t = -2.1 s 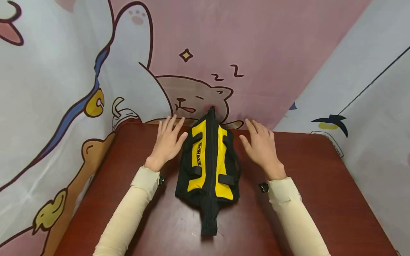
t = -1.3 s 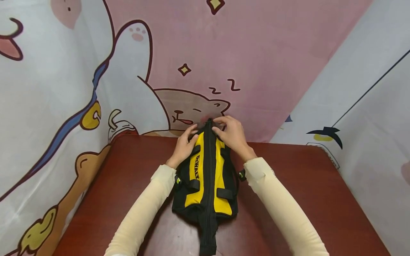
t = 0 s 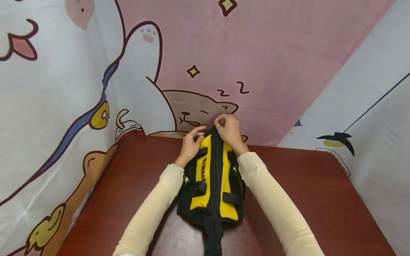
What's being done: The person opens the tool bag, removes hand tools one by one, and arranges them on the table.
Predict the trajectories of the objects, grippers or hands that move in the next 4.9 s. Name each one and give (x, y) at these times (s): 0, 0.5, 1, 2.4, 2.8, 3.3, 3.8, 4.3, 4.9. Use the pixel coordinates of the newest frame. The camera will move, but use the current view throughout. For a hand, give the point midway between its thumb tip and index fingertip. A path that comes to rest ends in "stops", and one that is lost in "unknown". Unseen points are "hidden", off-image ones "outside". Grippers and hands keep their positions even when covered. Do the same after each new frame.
left hand: (209, 131) (209, 131) (209, 131) (207, 132) (205, 131) (205, 130) (204, 130) (205, 129) (219, 141)
right hand: (220, 122) (222, 120) (223, 125) (224, 176) (225, 201) (226, 225) (228, 237) (239, 194) (228, 177)

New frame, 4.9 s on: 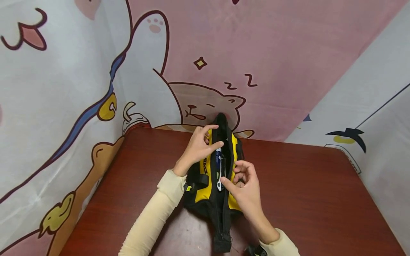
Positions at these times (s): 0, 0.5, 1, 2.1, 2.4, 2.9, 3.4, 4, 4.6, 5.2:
left hand: (225, 135) (217, 139) (202, 139) (200, 140) stops
right hand: (233, 172) (243, 175) (258, 179) (259, 158) (236, 146) (216, 147) (213, 156) (210, 162) (210, 166) (211, 166)

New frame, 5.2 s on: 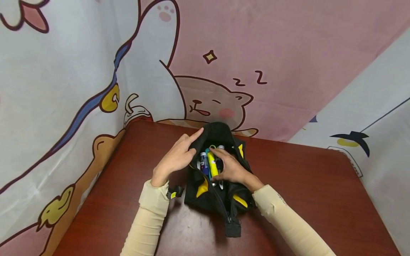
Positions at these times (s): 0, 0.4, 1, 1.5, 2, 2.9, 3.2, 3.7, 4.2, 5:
yellow glue stick: (213, 165) (216, 158) (239, 156) (259, 162) (275, 160) (279, 162) (273, 166) (262, 175) (259, 177) (260, 177)
right hand: (214, 164) (219, 157) (243, 156) (264, 163) (280, 162) (283, 163) (276, 166) (264, 174) (260, 177) (261, 178)

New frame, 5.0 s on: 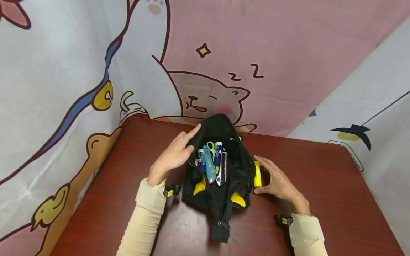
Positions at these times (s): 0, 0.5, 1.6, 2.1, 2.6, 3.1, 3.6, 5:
right hand: (259, 175) (260, 175) (259, 175) (261, 175) (262, 175) (264, 175) (273, 156) (215, 143)

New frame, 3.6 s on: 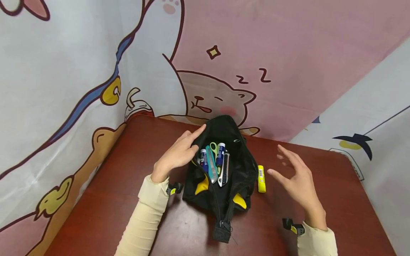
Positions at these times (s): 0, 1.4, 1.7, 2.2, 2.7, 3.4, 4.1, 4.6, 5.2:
blue glue stick with white end: (220, 155) (220, 155) (220, 155) (220, 155) (219, 157) (219, 158) (218, 158) (224, 155) (240, 154)
right hand: (277, 160) (220, 144) (217, 147) (217, 152) (219, 154) (218, 154) (218, 155) (225, 154) (245, 154)

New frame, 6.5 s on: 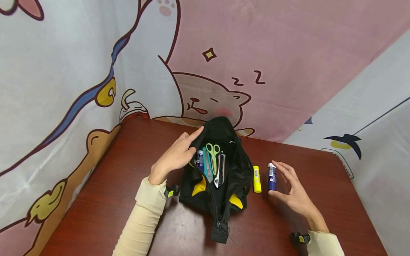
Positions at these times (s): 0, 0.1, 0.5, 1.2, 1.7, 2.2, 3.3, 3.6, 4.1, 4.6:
blue glue stick with white end: (272, 177) (273, 178) (270, 179) (266, 180) (265, 180) (264, 180) (265, 180) (265, 180) (265, 180) hidden
right hand: (276, 177) (276, 178) (273, 180) (269, 180) (267, 181) (267, 181) (270, 177) (274, 167) (260, 154) (235, 146)

